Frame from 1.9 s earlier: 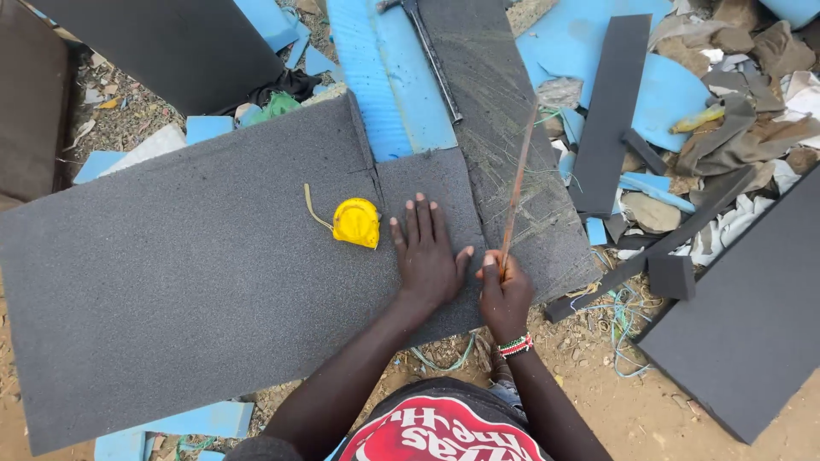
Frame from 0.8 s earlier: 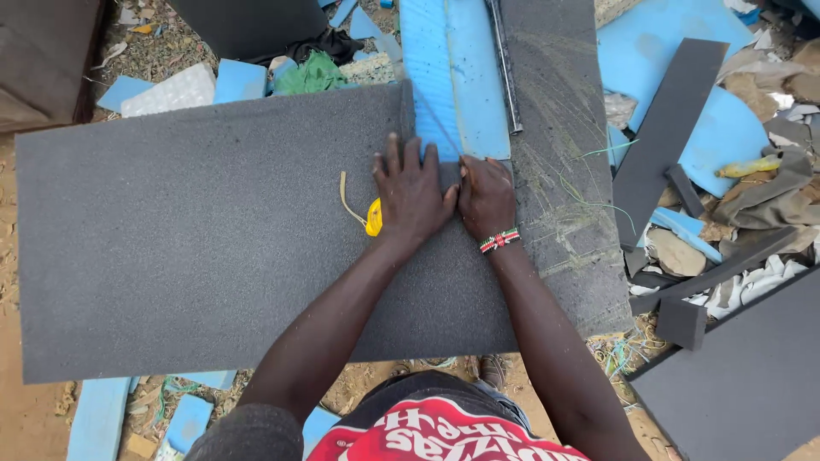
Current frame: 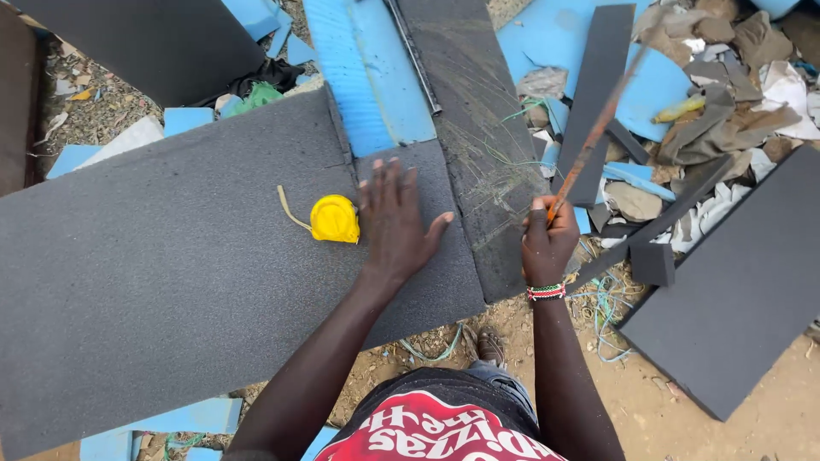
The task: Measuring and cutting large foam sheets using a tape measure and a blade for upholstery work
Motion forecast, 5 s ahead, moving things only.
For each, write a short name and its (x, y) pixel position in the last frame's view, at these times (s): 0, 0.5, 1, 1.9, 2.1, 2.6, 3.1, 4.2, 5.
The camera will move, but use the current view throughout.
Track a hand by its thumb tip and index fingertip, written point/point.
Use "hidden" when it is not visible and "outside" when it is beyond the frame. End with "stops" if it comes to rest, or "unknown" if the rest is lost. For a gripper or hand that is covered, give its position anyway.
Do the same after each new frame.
orange hacksaw blade: (597, 131) (537, 134) (532, 133) (546, 132) (562, 122) (451, 174) (446, 174) (400, 101) (442, 206)
narrow dark grey foam offcut: hidden hidden hidden (334, 118) (334, 118) (387, 126) (294, 75) (374, 85) (374, 85)
left hand: (449, 216)/(411, 168) (471, 207)/(430, 167) (464, 180)/(416, 156) (456, 184)/(413, 150) (433, 188)/(397, 153) (370, 141)/(369, 141) (308, 94)/(306, 96) (281, 136)/(236, 117) (257, 118)/(225, 151)
right hand: (543, 199)/(536, 203) (526, 207)/(553, 196) (527, 211)/(549, 198) (549, 199)/(565, 188) (551, 211)/(557, 198) (467, 238)/(467, 224) (465, 240)/(465, 226) (455, 202)/(455, 198) (361, 91)/(360, 46)

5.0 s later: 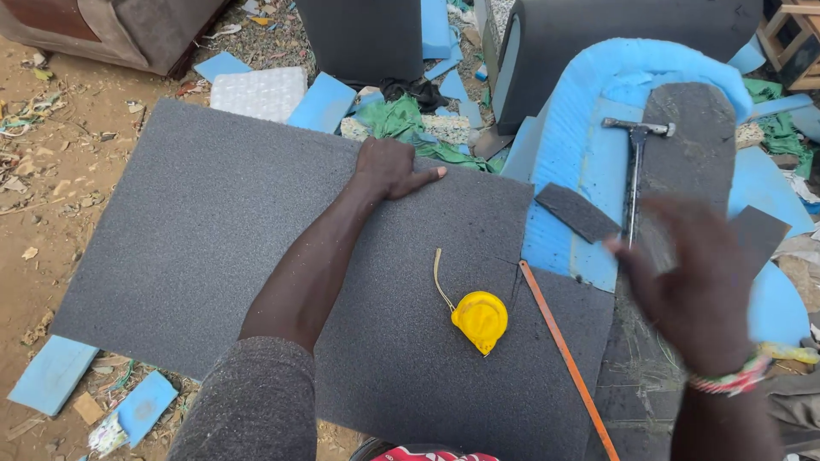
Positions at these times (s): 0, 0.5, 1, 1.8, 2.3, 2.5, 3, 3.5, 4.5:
left hand: (448, 169)/(400, 178) (439, 168)/(407, 167) (433, 157)/(409, 164) (402, 206)/(364, 170) (399, 282)/(354, 244) (369, 193)/(339, 156) (349, 180)/(331, 155) (297, 146)/(266, 117) (165, 127)/(156, 151)
right hand: (609, 242)/(637, 204) (449, 186)/(475, 178) (441, 157)/(459, 167) (427, 143)/(440, 162) (406, 159)/(440, 174) (361, 147)/(397, 165) (347, 133)/(385, 164) (343, 141)/(382, 156) (249, 130)/(309, 143)

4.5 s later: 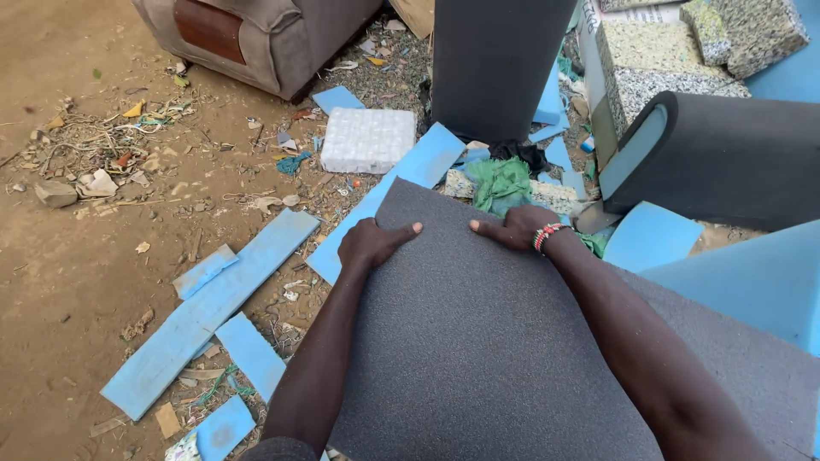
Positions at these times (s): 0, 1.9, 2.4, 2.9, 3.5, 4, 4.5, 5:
right hand: (474, 226)/(516, 243) (528, 441)/(542, 408) outside outside outside outside outside outside

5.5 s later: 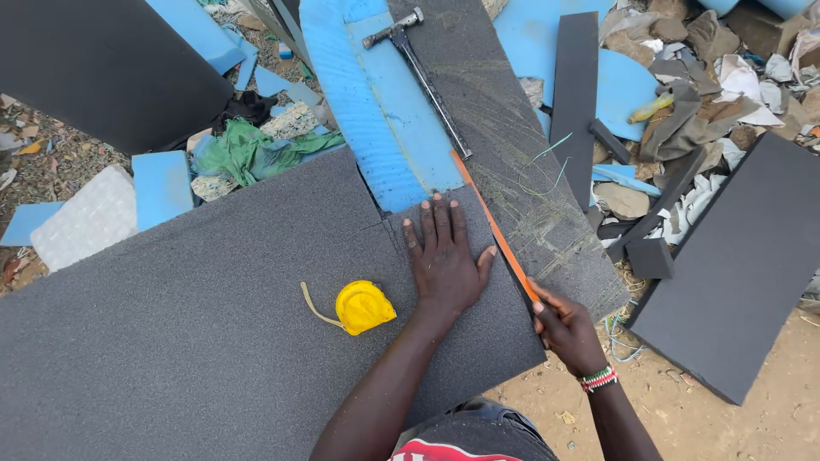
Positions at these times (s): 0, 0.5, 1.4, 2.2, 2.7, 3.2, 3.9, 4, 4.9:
orange hacksaw blade: (496, 230) (490, 221) (492, 212) (508, 239) (483, 214) (465, 201) (491, 238) (480, 224) (452, 209)
left hand: (495, 245)/(456, 204) (498, 245)/(455, 203) (486, 226)/(434, 211) (489, 228)/(435, 208) (489, 225)/(436, 208) (490, 226)/(436, 210) (464, 218)/(394, 216) (465, 219)/(396, 216) (472, 219)/(396, 219)
right hand: (536, 307)/(530, 280) (532, 293)/(524, 268) (534, 275)/(516, 249) (552, 309)/(532, 277) (530, 278)/(511, 252) (507, 263)/(491, 240) (544, 304)/(524, 274) (530, 282)/(512, 258) (506, 265)/(489, 246)

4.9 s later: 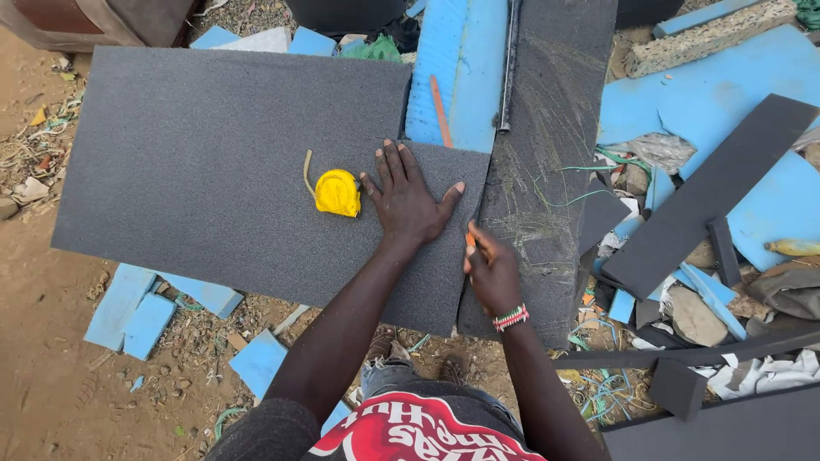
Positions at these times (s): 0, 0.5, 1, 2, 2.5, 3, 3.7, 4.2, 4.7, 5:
orange hacksaw blade: (454, 166) (453, 203) (452, 229) (446, 189) (439, 237) (427, 237) (411, 236) (408, 203) (399, 217) (398, 218)
left hand: (463, 185)/(403, 147) (460, 181)/(399, 145) (464, 182)/(402, 142) (388, 189)/(371, 158) (392, 193)/(369, 156) (389, 193)/(369, 158) (386, 190)/(368, 158) (369, 186)/(368, 161) stops
right hand: (471, 246)/(468, 221) (468, 280)/(469, 252) (464, 315)/(466, 285) (453, 265)/(460, 239) (430, 322)/(441, 295) (413, 326)/(425, 297) (393, 323)/(409, 297) (395, 285)/(408, 260) (383, 292)/(398, 266) (378, 290)/(396, 266)

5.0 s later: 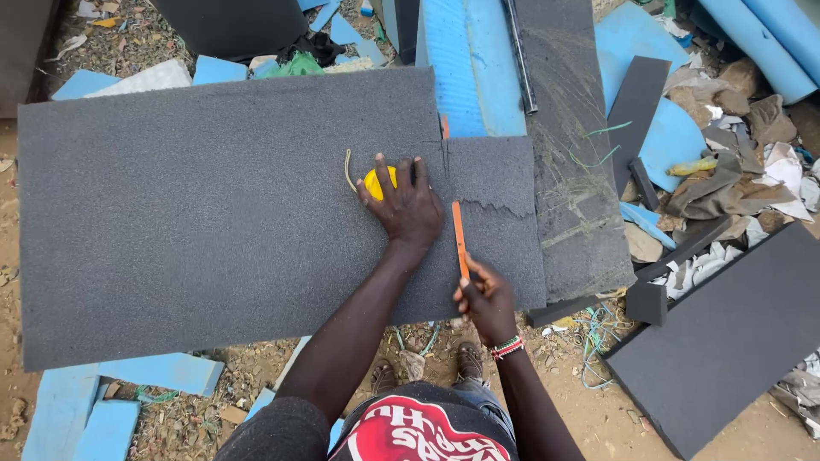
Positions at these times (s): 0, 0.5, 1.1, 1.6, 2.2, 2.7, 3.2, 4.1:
orange hacksaw blade: (456, 207) (459, 219) (491, 294) (603, 286) (805, 304) (630, 248) (595, 172) (630, 140)
yellow tape measure: (381, 182) (381, 182) (381, 182) (404, 176) (439, 166) (397, 167) (401, 181) (401, 181)
squarish dark grey foam offcut: (491, 174) (491, 174) (491, 174) (501, 201) outside stops
left hand: (427, 188)/(419, 160) (428, 190)/(418, 163) (462, 213)/(446, 125) (472, 240)/(466, 228) (505, 184)/(481, 148) (419, 173)/(414, 160) (530, 196)/(489, 151) (503, 201)/(483, 149)
right hand: (461, 280)/(465, 254) (460, 293)/(464, 264) (518, 385)/(516, 350) (597, 383)/(597, 352) (692, 390)/(696, 363) (567, 337)/(563, 326) (557, 244)/(581, 225) (489, 248)/(510, 217)

